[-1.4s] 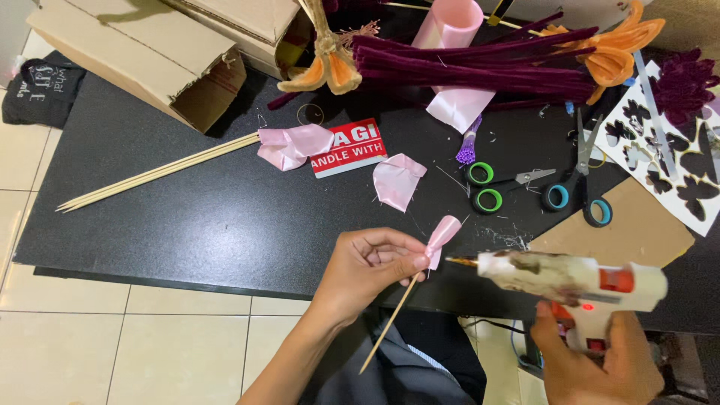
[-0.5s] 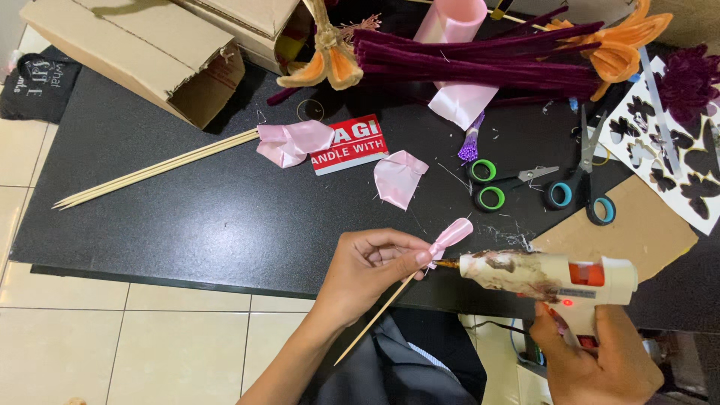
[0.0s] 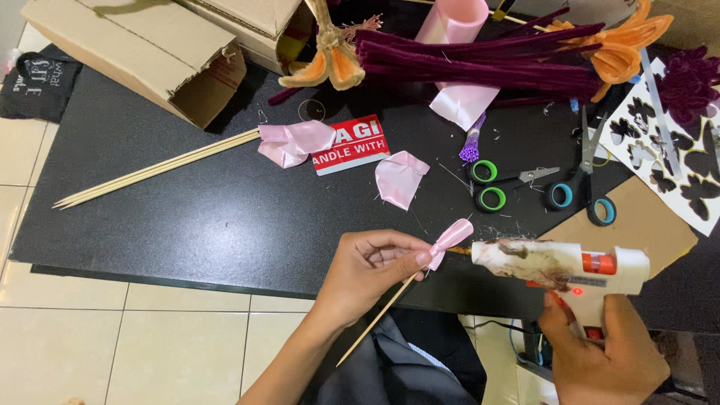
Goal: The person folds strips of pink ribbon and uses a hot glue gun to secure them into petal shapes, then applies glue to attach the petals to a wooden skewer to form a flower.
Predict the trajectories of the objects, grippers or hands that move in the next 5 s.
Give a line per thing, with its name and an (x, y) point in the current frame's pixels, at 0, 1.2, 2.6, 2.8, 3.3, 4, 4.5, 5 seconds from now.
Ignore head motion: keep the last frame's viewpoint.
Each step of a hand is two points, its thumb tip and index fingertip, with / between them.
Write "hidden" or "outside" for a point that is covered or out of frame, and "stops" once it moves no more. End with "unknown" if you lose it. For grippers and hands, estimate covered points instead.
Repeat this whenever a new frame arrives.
white hot glue gun: (568, 272) (643, 251) (613, 253) stops
wooden skewer with pink ribbon bud: (411, 280) (404, 269) (418, 280) (421, 281) (416, 282) (406, 257) (402, 244) (400, 241)
left hand: (428, 260)/(432, 253) (410, 251)/(420, 242) (453, 295)/(455, 271) (449, 288)/(456, 266) (439, 282)/(456, 277) (426, 263)/(442, 260) (423, 252)/(429, 245) (408, 244)/(426, 250)
right hand: (547, 317)/(586, 335) (616, 283)/(651, 269) (458, 280)/(454, 269) (459, 277)/(457, 271) (449, 286)/(453, 278) (450, 266)/(451, 264) (442, 248)/(435, 241) (440, 247)/(434, 248)

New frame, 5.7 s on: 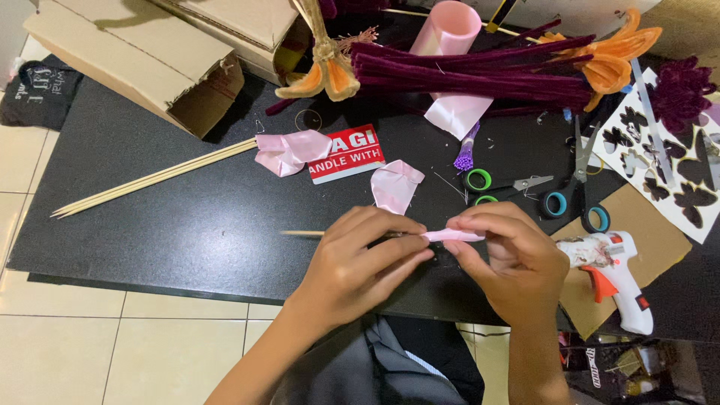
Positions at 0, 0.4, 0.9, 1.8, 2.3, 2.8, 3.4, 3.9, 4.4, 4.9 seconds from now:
wooden skewer with pink ribbon bud: (399, 234) (397, 232) (385, 222) (390, 222) (440, 207) (430, 181) (412, 198) (404, 205) (398, 216) (398, 216)
pink ribbon petal: (311, 145) (311, 145) (311, 145) (311, 145) (311, 145) (317, 141) (363, 126) (366, 166) (366, 179) (363, 181)
left hand: (430, 254)/(425, 243) (422, 241)/(433, 224) (400, 228)/(415, 224) (421, 203)/(421, 190) (447, 225)/(434, 163) (306, 159)/(313, 131) (352, 141)/(361, 124) (359, 166)/(361, 159) (357, 178)/(359, 167) (361, 179)/(362, 171)
right hand: (447, 238)/(459, 220) (445, 241)/(467, 220) (456, 242)/(475, 215) (432, 211)/(410, 175) (432, 196)/(425, 173) (443, 173)/(432, 164) (431, 186)/(418, 176) (422, 192)/(413, 186) (416, 205)/(406, 198) (417, 209)/(407, 206)

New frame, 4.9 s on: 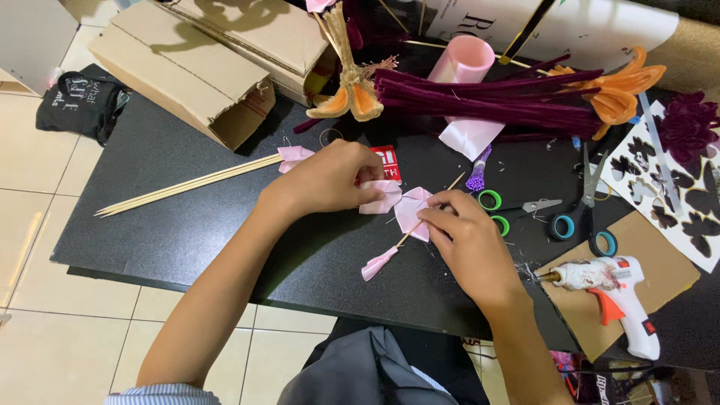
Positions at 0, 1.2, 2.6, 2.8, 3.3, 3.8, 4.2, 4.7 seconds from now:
wooden skewer with pink ribbon bud: (411, 231) (405, 241) (465, 189) (458, 194) (439, 200) stops
pink ribbon petal: (414, 211) (414, 211) (414, 211) (414, 211) (414, 211) (417, 231) (416, 208) (418, 195)
pink ribbon petal: (380, 196) (372, 196) (381, 170) (378, 173) (394, 205) (389, 199) (384, 202) (404, 225)
left hand: (378, 194)/(378, 186) (372, 193)/(376, 184) (371, 168)/(376, 161) (374, 177)/(381, 169) (397, 209)/(409, 196) (396, 187)/(404, 175) (394, 195)/(400, 176) (412, 228)/(423, 211)
right hand: (430, 225)/(420, 221) (413, 240)/(395, 240) (475, 190)/(468, 176) (466, 197)/(459, 183) (421, 216)/(420, 187) (420, 231)/(422, 200) (421, 195)/(428, 177) (424, 234)/(425, 210)

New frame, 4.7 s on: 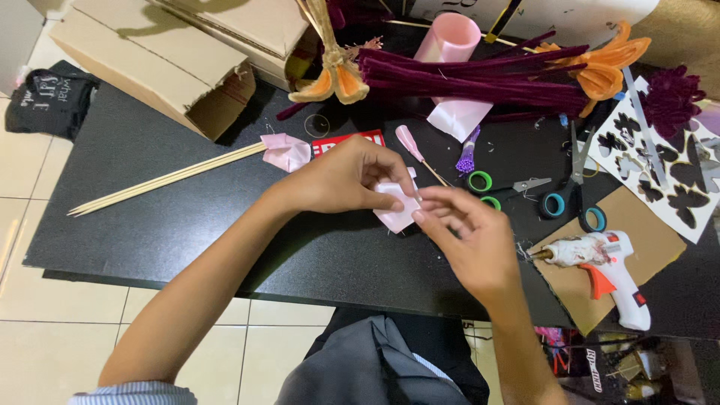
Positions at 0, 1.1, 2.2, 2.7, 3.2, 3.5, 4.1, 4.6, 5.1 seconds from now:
white hot glue gun: (602, 259) (602, 259) (602, 259) (602, 259) (602, 259) (602, 259) (598, 259) (666, 261) (545, 241)
pink ribbon petal: (409, 174) (384, 187) (365, 125) (255, 35) (345, 113) (318, 126) stops
pink ribbon petal: (396, 208) (429, 197) (433, 202) (423, 207) (400, 220) (400, 220) (405, 224) (408, 229) (408, 232)
left hand: (404, 211)/(415, 193) (349, 151)/(370, 114) (354, 126)/(371, 102) (230, 21)/(217, 18) (323, 123)/(350, 83) (385, 165)/(403, 144) (398, 244)/(395, 222) (401, 244)/(408, 230) (412, 252)/(413, 230)
right hand: (417, 217)/(417, 192) (450, 208)/(455, 194) (453, 208)/(457, 197) (441, 212)/(441, 205) (503, 262)/(505, 230) (606, 283)/(618, 260) (594, 288)/(609, 293) (645, 288)/(651, 278) (515, 273)/(567, 260)

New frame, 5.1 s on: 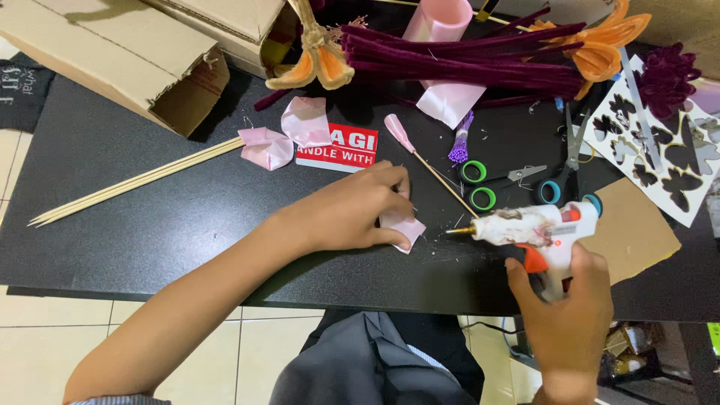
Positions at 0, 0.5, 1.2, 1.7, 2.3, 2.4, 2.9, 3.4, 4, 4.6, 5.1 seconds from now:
white hot glue gun: (544, 234) (544, 234) (507, 235) stops
right hand: (513, 266)/(566, 251) (516, 264)/(566, 256) (499, 265)/(526, 246) (501, 264)/(525, 249) (503, 265)/(530, 245) (501, 264)/(529, 242) stops

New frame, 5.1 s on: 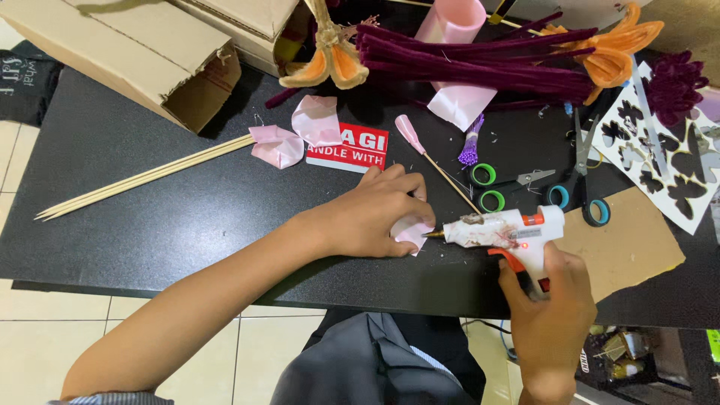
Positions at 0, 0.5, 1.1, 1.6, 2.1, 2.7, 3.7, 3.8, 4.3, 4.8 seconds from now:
white hot glue gun: (515, 235) (536, 241) (608, 263) (623, 263) stops
pink ribbon petal: (412, 232) (411, 232) (408, 215) (425, 220) (440, 183) (441, 159) (442, 162) stops
left hand: (414, 255)/(428, 234) (409, 253)/(428, 233) (407, 230)/(431, 206) (429, 229)/(449, 206) (440, 193)/(442, 149) (425, 169)/(425, 160) (433, 172)/(436, 156) (432, 172)/(436, 158) (425, 171)/(431, 162) (424, 172)/(430, 166)
right hand: (505, 268)/(540, 244) (515, 272)/(550, 258) (595, 293)/(638, 275) (507, 255)/(504, 231) (450, 190)/(447, 177) (455, 172)/(458, 165) (446, 171)/(449, 154) (445, 173)/(447, 156) (444, 176)/(452, 154) (443, 179)/(449, 157)

